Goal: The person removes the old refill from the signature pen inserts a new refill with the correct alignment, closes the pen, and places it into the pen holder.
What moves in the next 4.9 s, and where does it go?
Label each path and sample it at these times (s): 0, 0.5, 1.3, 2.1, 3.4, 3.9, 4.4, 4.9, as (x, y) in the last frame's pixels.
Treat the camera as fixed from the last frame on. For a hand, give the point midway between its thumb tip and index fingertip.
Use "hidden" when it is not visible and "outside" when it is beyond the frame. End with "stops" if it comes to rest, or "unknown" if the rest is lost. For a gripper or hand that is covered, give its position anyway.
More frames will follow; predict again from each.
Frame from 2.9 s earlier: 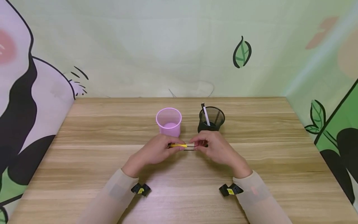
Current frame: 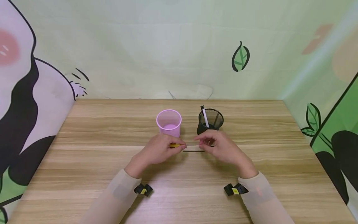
black pen grip section: (211, 146) (205, 147) (206, 147) (207, 147) (206, 146) (205, 145) stops
right hand: (193, 141) (199, 140) (205, 143) (207, 144) (205, 144) stops

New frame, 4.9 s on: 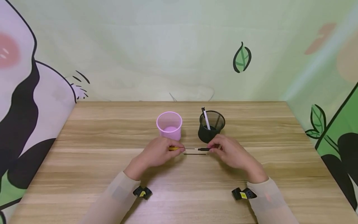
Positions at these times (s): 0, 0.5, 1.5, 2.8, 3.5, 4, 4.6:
black pen grip section: (205, 149) (204, 149) (201, 150) (197, 150) stops
right hand: (205, 146) (204, 146) (201, 147) (198, 148) stops

